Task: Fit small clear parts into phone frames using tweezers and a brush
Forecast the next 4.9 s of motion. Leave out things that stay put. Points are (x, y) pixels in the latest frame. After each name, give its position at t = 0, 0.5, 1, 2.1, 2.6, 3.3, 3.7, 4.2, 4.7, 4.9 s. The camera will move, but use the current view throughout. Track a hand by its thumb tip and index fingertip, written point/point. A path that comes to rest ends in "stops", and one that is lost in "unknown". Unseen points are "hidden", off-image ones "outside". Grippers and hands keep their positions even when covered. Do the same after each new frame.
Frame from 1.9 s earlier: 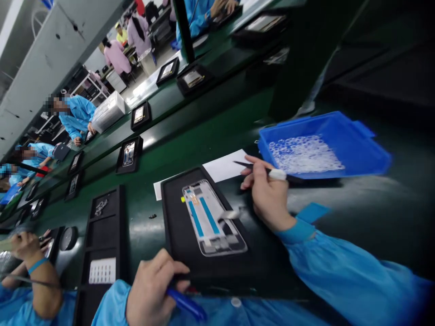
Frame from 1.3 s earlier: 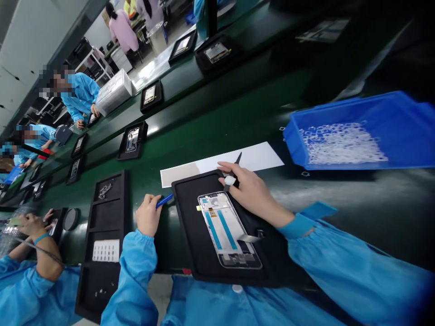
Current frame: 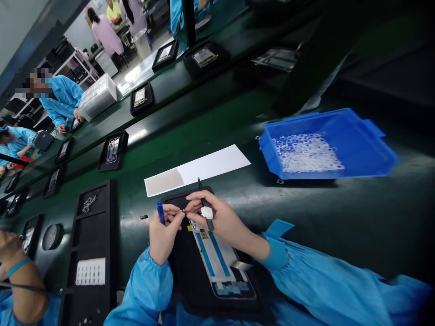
blue pen-shaped brush with cream tip: (161, 214) (146, 246) (159, 242) (161, 216) (160, 217) (145, 226) (162, 220) (188, 215) (191, 214) (192, 215)
black tweezers with white tape: (206, 206) (206, 209) (204, 211) (209, 210) (209, 209) (311, 156) (258, 189) (222, 202) stops
left hand: (184, 212)/(178, 211) (152, 239)/(173, 232) (164, 229)/(180, 233) (166, 211)/(166, 213) (166, 214)/(167, 214) (154, 219)/(156, 218) (174, 216)/(167, 213) (197, 214)/(195, 210) (202, 213)/(200, 209) (203, 213)/(202, 210)
right hand: (188, 213)/(186, 201) (189, 213)/(188, 201) (186, 218)/(185, 203) (191, 219)/(186, 201) (191, 218)/(186, 199) (270, 160)/(277, 145) (251, 180)/(236, 170) (222, 207)/(203, 196) stops

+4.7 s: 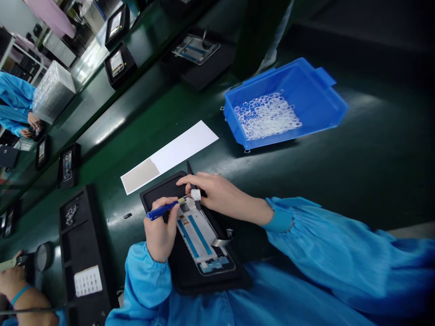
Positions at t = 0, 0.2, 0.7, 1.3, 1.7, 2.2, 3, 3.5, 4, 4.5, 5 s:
blue pen-shaped brush with cream tip: (166, 208) (166, 209) (177, 212) (170, 219) (170, 222) (191, 222) (163, 179) (161, 180) (174, 196) (174, 195) (177, 197)
black tweezers with white tape: (194, 188) (194, 189) (195, 189) (192, 198) (194, 196) (213, 170) (165, 150) (178, 148) (201, 192) stops
left hand: (176, 204)/(173, 201) (177, 204)/(175, 201) (183, 205)/(185, 201) (178, 210)/(180, 210) (159, 219)/(168, 215) (176, 217)/(180, 208) (161, 181)/(159, 171) (158, 181)/(158, 171) (175, 201)/(176, 207) (177, 201)/(176, 207) (178, 204)/(177, 206)
right hand: (194, 192)/(176, 185) (195, 192)/(176, 185) (196, 192)/(177, 186) (192, 197)/(176, 195) (190, 196)/(178, 194) (197, 166)/(187, 166) (156, 155)/(162, 156) (162, 150)/(173, 153) (183, 195)/(195, 200) stops

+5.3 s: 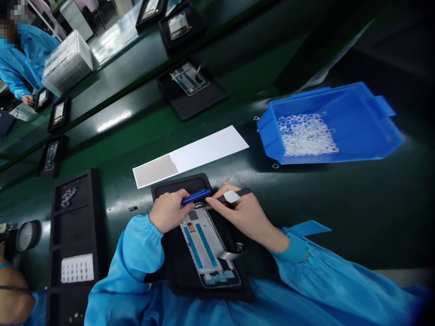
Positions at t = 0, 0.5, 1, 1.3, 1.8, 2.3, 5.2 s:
blue pen-shaped brush with cream tip: (193, 197) (192, 197) (187, 197) (162, 255) (96, 218) (108, 152) hidden
black tweezers with white tape: (227, 197) (221, 201) (229, 198) (233, 196) (281, 166) (265, 156) (215, 166)
black tray holding a phone frame with yellow tab: (202, 240) (202, 240) (202, 240) (200, 238) (142, 187) (94, 126) (63, 151)
black tray holding a phone frame: (192, 87) (192, 87) (192, 87) (192, 87) (192, 87) (192, 87) (218, 229)
left hand: (190, 204)/(189, 205) (191, 204)/(188, 205) (187, 205)/(186, 201) (164, 251)/(157, 232) (115, 210)/(104, 195) (123, 156)/(128, 153) unknown
right hand: (207, 197)/(214, 205) (204, 200)/(211, 207) (209, 196)/(218, 204) (215, 191)/(212, 193) (258, 159)/(240, 163) (248, 144)/(227, 152) (211, 173)/(198, 161)

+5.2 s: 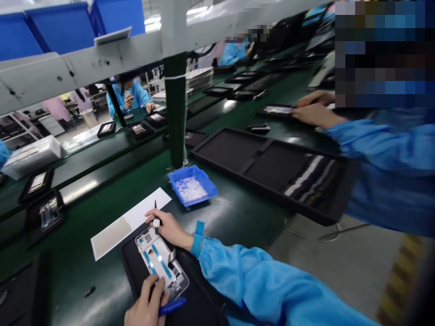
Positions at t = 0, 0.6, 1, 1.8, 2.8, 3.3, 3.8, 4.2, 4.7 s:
blue pen-shaped brush with cream tip: hidden (73, 313) (100, 293) (96, 286) outside (99, 293) (102, 289) (117, 305) (107, 278)
black tweezers with white tape: (156, 219) (149, 224) (153, 226) (148, 249) (149, 248) (149, 248) (151, 242) (152, 241) (150, 238)
right hand: (155, 225)/(144, 217) (148, 235)/(138, 224) (153, 237)/(142, 225) (134, 261)/(130, 250) (135, 260)/(134, 248) (134, 262)/(133, 250) (135, 254)/(136, 241) (138, 249)/(137, 240) (139, 250)/(138, 239)

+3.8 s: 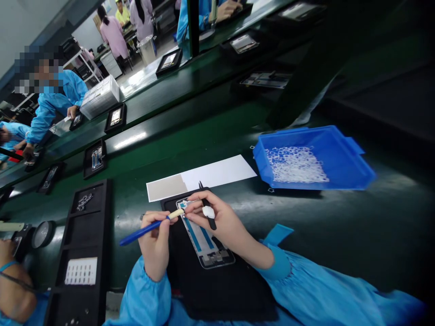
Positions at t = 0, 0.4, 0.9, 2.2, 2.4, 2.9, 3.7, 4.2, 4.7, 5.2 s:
blue pen-shaped brush with cream tip: (152, 227) (165, 246) (156, 220) (153, 214) (154, 219) (172, 219) (183, 220) (167, 214) (203, 237) (184, 200)
black tweezers with white tape: (208, 208) (209, 208) (209, 205) (200, 191) (203, 206) (211, 210) (211, 213) (210, 214) (247, 185) (220, 175)
left hand: (165, 217)/(164, 219) (179, 227)/(181, 229) (168, 215)/(161, 213) (159, 212)/(154, 210) (163, 216)/(159, 215) (182, 220)/(179, 217) (192, 219)/(191, 216) (178, 212)/(176, 211) (186, 227)/(196, 220) (180, 203)/(183, 193)
right hand: (187, 213)/(189, 201) (191, 210)/(190, 201) (193, 212)/(193, 201) (207, 201)/(189, 193) (210, 210)/(192, 202) (215, 212)/(203, 214) (211, 217)/(206, 216) (212, 216)/(202, 214) (234, 178)/(223, 174) (208, 173)/(207, 174)

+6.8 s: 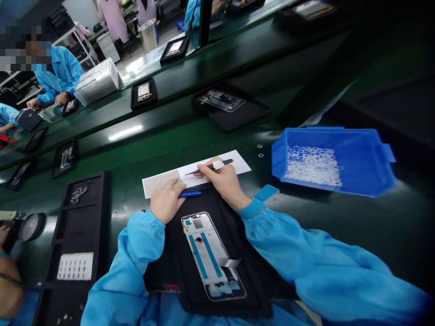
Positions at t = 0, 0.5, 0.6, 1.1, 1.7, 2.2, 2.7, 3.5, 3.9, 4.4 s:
blue pen-shaped brush with cream tip: (187, 194) (191, 205) (193, 206) (195, 207) (197, 208) (200, 209) (199, 208) (168, 269) (139, 248) (128, 153)
black tweezers with white tape: (212, 167) (227, 204) (226, 205) (225, 205) (226, 205) (228, 208) (226, 211) (241, 201) (277, 187) (235, 187)
black tray holding a phone frame: (214, 254) (214, 254) (214, 254) (214, 254) (214, 254) (214, 254) (214, 254) (210, 250) (192, 227) (138, 129)
left hand: (182, 196)/(185, 186) (194, 208)/(193, 215) (195, 209)/(194, 215) (195, 210)/(195, 214) (196, 212)/(195, 214) (197, 213)/(195, 213) (196, 213)/(194, 214) (171, 265)/(165, 243) (162, 242)/(148, 222) (142, 153)/(140, 150)
right hand: (196, 164)/(203, 171) (208, 204)/(215, 213) (208, 204)/(215, 213) (207, 204)/(214, 214) (208, 204)/(215, 215) (211, 206)/(217, 214) (209, 209)/(214, 215) (224, 193)/(223, 197) (259, 178)/(252, 180) (222, 183)/(210, 184)

